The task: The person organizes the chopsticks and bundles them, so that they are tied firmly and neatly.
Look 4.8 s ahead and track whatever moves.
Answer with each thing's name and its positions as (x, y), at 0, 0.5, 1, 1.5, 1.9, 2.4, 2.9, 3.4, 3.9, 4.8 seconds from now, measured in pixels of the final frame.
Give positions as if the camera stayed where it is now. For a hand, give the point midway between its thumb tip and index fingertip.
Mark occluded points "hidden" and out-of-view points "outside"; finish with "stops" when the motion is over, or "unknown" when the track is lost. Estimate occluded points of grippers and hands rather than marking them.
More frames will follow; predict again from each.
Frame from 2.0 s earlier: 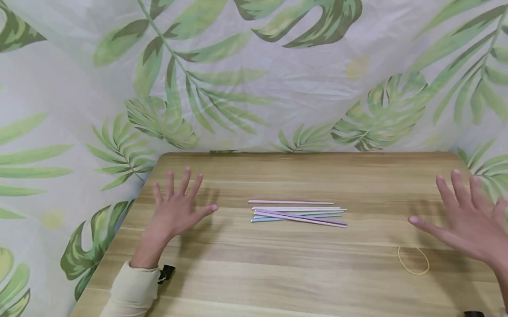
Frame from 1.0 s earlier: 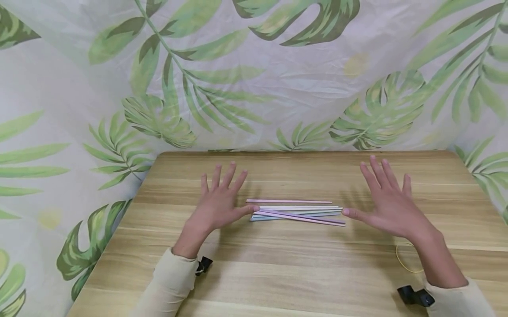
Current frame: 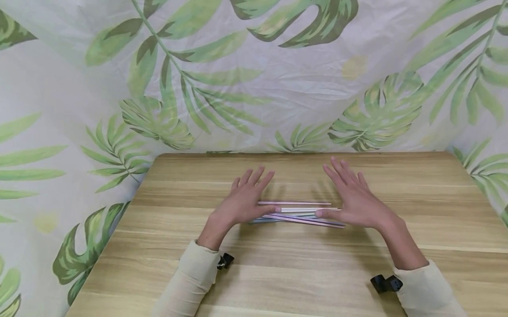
left hand: (267, 189) (269, 191) (269, 196) (267, 201) (265, 207) (264, 209) (264, 215) (264, 221) stops
right hand: (311, 188) (311, 195) (310, 199) (309, 202) (308, 210) (308, 212) (307, 214) (307, 219) stops

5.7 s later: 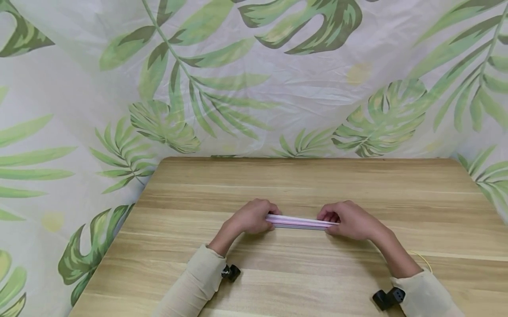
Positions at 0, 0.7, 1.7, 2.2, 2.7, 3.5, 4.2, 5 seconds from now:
bunch of pastel chopsticks: (301, 223) (301, 223) (301, 221) (302, 217) (303, 210) (305, 209) (306, 210) (310, 210)
left hand: (267, 223) (267, 222) (268, 224) (267, 218) (269, 211) (274, 211) stops
right hand: (312, 225) (312, 225) (313, 225) (312, 221) (313, 214) stops

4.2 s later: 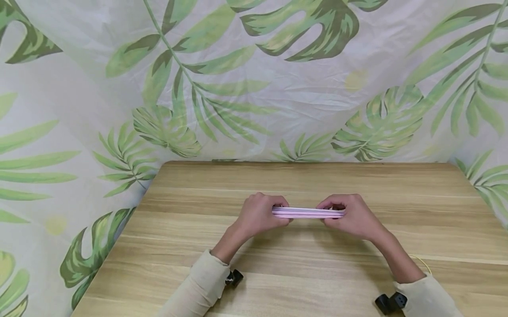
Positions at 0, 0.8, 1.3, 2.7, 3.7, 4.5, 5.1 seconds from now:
right hand: (310, 215) (312, 214) (312, 201) (339, 203) (398, 236) (403, 246) (400, 251)

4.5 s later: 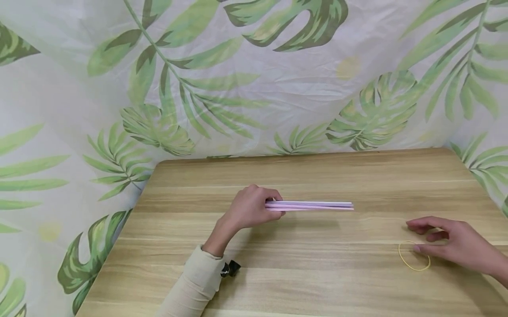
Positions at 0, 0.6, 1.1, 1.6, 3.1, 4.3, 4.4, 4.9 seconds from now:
yellow rubber band: (414, 256) (414, 256) (414, 256) (414, 257) (372, 205) (341, 191) (342, 192) (333, 199)
right hand: (400, 235) (397, 239) (397, 240) (396, 239) (361, 201) (330, 189) (329, 190) (325, 198)

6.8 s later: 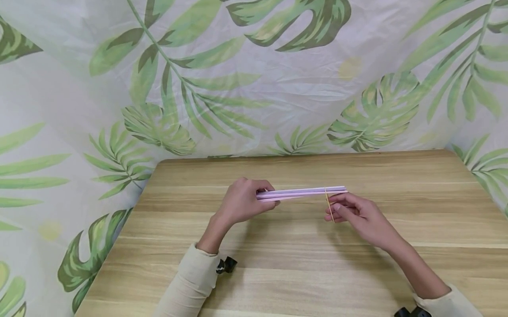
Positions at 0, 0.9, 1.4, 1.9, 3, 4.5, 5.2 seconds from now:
bunch of pastel chopsticks: (302, 193) (302, 191) (302, 190) (301, 183) (308, 195) stops
yellow rubber band: (329, 206) (326, 209) (324, 211) (333, 205) (348, 202) (341, 208) (337, 206)
right hand: (320, 204) (313, 221) (307, 221) (321, 203) (333, 190) (325, 204) (323, 212)

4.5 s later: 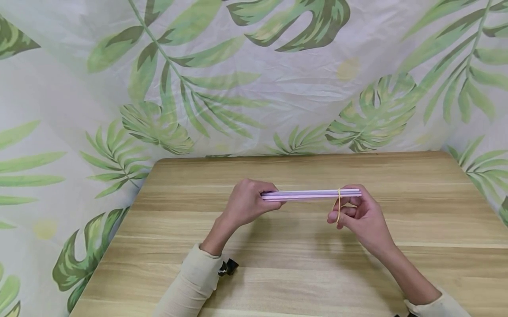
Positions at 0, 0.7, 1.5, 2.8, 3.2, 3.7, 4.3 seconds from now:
bunch of pastel chopsticks: (310, 195) (308, 192) (302, 188) (305, 184) (308, 190) (310, 194) (313, 201)
yellow rubber band: (339, 208) (335, 206) (329, 206) (331, 206) (344, 204) (352, 203) (349, 205)
right hand: (323, 204) (321, 212) (314, 215) (315, 203) (330, 195) (338, 189) (329, 200)

